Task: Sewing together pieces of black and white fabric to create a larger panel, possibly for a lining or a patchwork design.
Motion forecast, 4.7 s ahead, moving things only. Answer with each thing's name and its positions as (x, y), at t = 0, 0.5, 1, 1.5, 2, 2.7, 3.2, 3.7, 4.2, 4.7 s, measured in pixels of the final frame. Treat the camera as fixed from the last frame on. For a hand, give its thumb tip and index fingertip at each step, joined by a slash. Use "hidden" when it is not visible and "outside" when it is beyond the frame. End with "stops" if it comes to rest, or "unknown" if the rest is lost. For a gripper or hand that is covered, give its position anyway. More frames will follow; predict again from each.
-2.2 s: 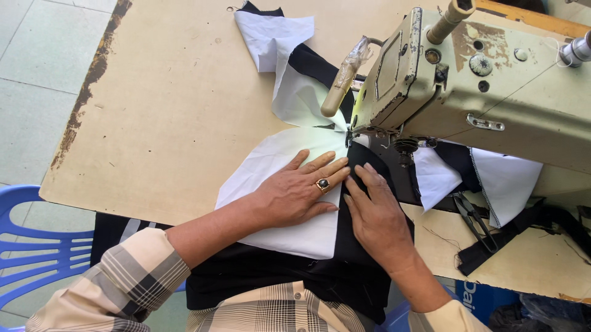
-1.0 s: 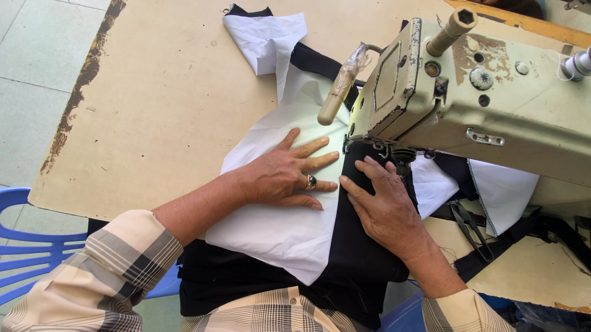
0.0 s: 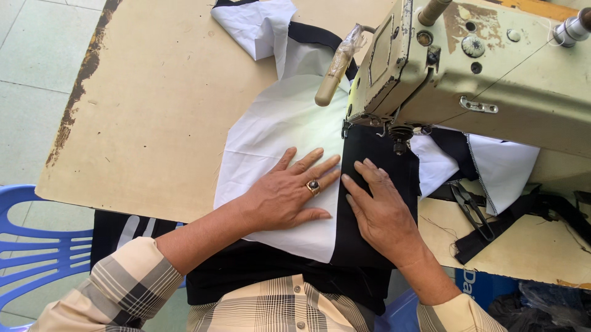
black and white fabric panel: (314, 171) (314, 165) (312, 154) (312, 138) (312, 135) (312, 131) (309, 112) (307, 96) stops
left hand: (331, 223)/(342, 175) (322, 225)/(335, 202) (326, 199)/(338, 176) (331, 176)/(343, 154) (334, 189)/(345, 159) (323, 210)/(337, 194) (326, 189)/(338, 174) (331, 171)/(342, 157) (329, 201)/(338, 174) (326, 198)/(335, 177)
right hand: (348, 199)/(342, 181) (353, 211)/(341, 193) (351, 184)/(339, 168) (359, 164)/(344, 149) (346, 182)/(346, 162) (352, 200)/(338, 184) (354, 179)/(339, 163) (359, 163)/(343, 146) (359, 189)/(343, 173) (362, 189)/(344, 176)

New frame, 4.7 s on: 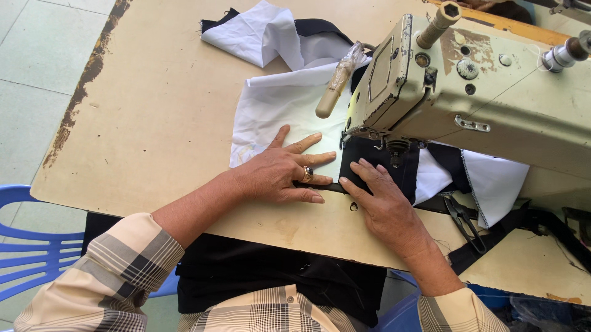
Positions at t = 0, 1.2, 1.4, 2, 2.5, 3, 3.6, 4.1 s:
black and white fabric panel: (307, 109) (311, 78) (302, 68) (289, 150) (273, 145) (267, 176) (310, 155) (310, 155)
black and white fabric panel: (272, 35) (272, 35) (272, 35) (154, 42) (70, 50) outside (173, 291) (188, 279)
black thread snips: (464, 223) (464, 223) (464, 223) (459, 214) (455, 203) (463, 219) (332, 233) (337, 232)
left hand: (322, 207)/(332, 186) (315, 130)/(317, 105) (286, 102)/(275, 72) (260, 143)/(247, 146) (183, 133)/(165, 129) (145, 177)/(152, 169) (303, 246)/(331, 206) (297, 245)/(325, 206)
right hand: (358, 199)/(340, 186) (371, 156)/(349, 137) (374, 156)/(355, 140) (471, 217)/(482, 207) (456, 217)/(471, 209) (474, 222)/(472, 210) (329, 229)/(349, 225) (337, 233)/(350, 225)

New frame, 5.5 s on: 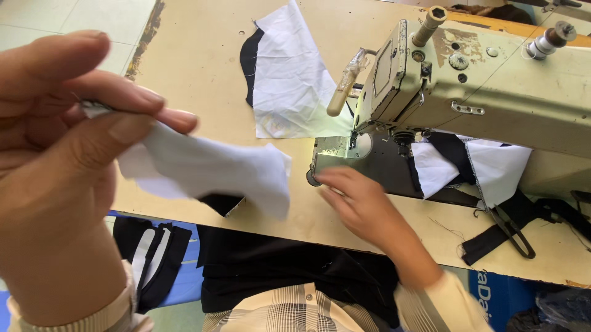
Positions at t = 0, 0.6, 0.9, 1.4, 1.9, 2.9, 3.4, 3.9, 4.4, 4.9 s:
black and white fabric panel: (208, 171) (266, 175) (309, 186) (318, 196) (307, 204) (294, 211) (310, 206) (322, 203) (325, 200) (325, 195)
left hand: (141, 106)/(107, 46) (209, 81)/(192, 53) (283, 206)/(289, 202) (320, 207)/(344, 187) (312, 239)/(319, 235) (313, 301)/(325, 274) (340, 219)/(345, 190) (344, 204)/(349, 172) (346, 201)/(351, 165) (345, 199)/(355, 166)
right hand: (332, 189)/(325, 177) (324, 202)/(328, 193) (363, 185)/(355, 179) (374, 176)/(368, 158) (363, 259)/(371, 199) (383, 189)/(357, 186) (374, 189)/(366, 173) (351, 186)/(359, 162) (357, 181)/(357, 158) (360, 180)/(359, 156)

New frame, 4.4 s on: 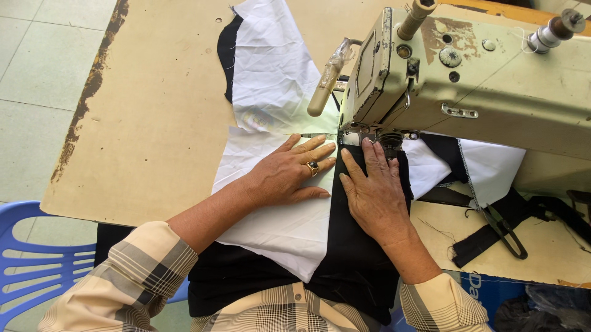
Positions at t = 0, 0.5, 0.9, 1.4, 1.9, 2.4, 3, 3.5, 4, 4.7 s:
black and white fabric panel: (309, 201) (309, 196) (310, 194) (310, 189) (310, 189) (307, 190) (308, 187) (305, 180) stops
left hand: (331, 202)/(336, 164) (330, 200)/(340, 165) (329, 190)/(342, 164) (333, 184)/(343, 161) (326, 240)/(340, 202) (322, 226)/(336, 203) (327, 193)/(339, 172) (330, 183)/(339, 163) (336, 225)/(343, 176) (329, 243)/(340, 212)
right hand: (342, 180)/(343, 156) (345, 179)/(344, 154) (345, 167)/(342, 137) (346, 168)/(348, 145) (346, 212)/(336, 195) (346, 205)/(335, 189) (350, 173)/(336, 158) (346, 173)/(346, 158) (341, 205)/(337, 186) (342, 199)/(348, 170)

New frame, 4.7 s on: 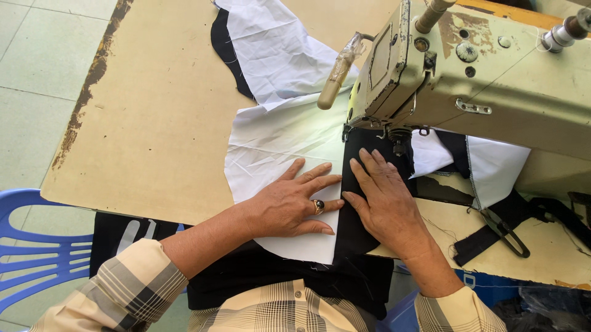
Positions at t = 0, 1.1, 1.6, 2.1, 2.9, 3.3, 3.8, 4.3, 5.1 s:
black and white fabric panel: (309, 173) (314, 142) (313, 134) (316, 132) (314, 132) (314, 125) (317, 113) stops
left hand: (332, 239)/(344, 208) (335, 198)/(345, 171) (335, 185)/(347, 158) (327, 174)/(344, 155) (332, 217)/(343, 194) (335, 210)/(344, 184) (337, 188)/(347, 162) (343, 178)/(331, 171) (345, 170)/(344, 154)
right hand: (346, 195)/(353, 167) (355, 164)/(360, 135) (352, 151)/(361, 128) (356, 194)/(343, 182) (350, 182)/(347, 166) (353, 174)/(347, 158) (358, 155)/(350, 135) (364, 164)/(351, 159) (351, 162)/(347, 161)

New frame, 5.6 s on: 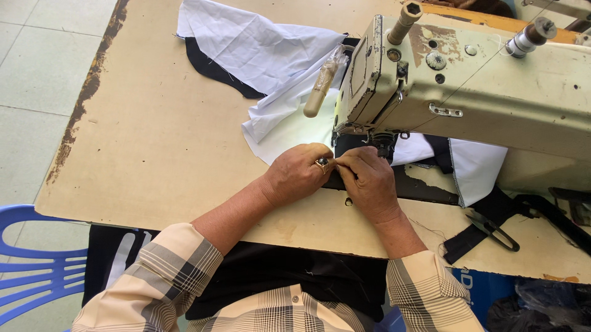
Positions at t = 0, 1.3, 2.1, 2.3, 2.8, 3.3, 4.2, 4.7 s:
black and white fabric panel: (249, 50) (249, 50) (249, 50) (195, 90) (219, 188) (179, 186) (268, 253) (215, 156)
black and white fabric panel: (301, 120) (304, 114) (295, 96) (294, 101) (280, 128) (269, 149) (290, 143) (280, 71)
black thread snips: (493, 230) (493, 230) (493, 230) (493, 230) (473, 230) (486, 222) (328, 196) hidden
left hand: (334, 165)/(333, 164) (329, 178)/(325, 168) (282, 111)/(266, 89) (274, 144)/(242, 145) (239, 103)/(198, 88) (171, 75)/(162, 62) (319, 217)/(346, 167) (202, 61)/outside
right hand: (340, 167)/(337, 167) (348, 176)/(337, 158) (345, 175)/(346, 149) (351, 173)/(350, 161) (464, 216)/(469, 206) (478, 231)/(496, 218) (331, 196)/(339, 193) unknown

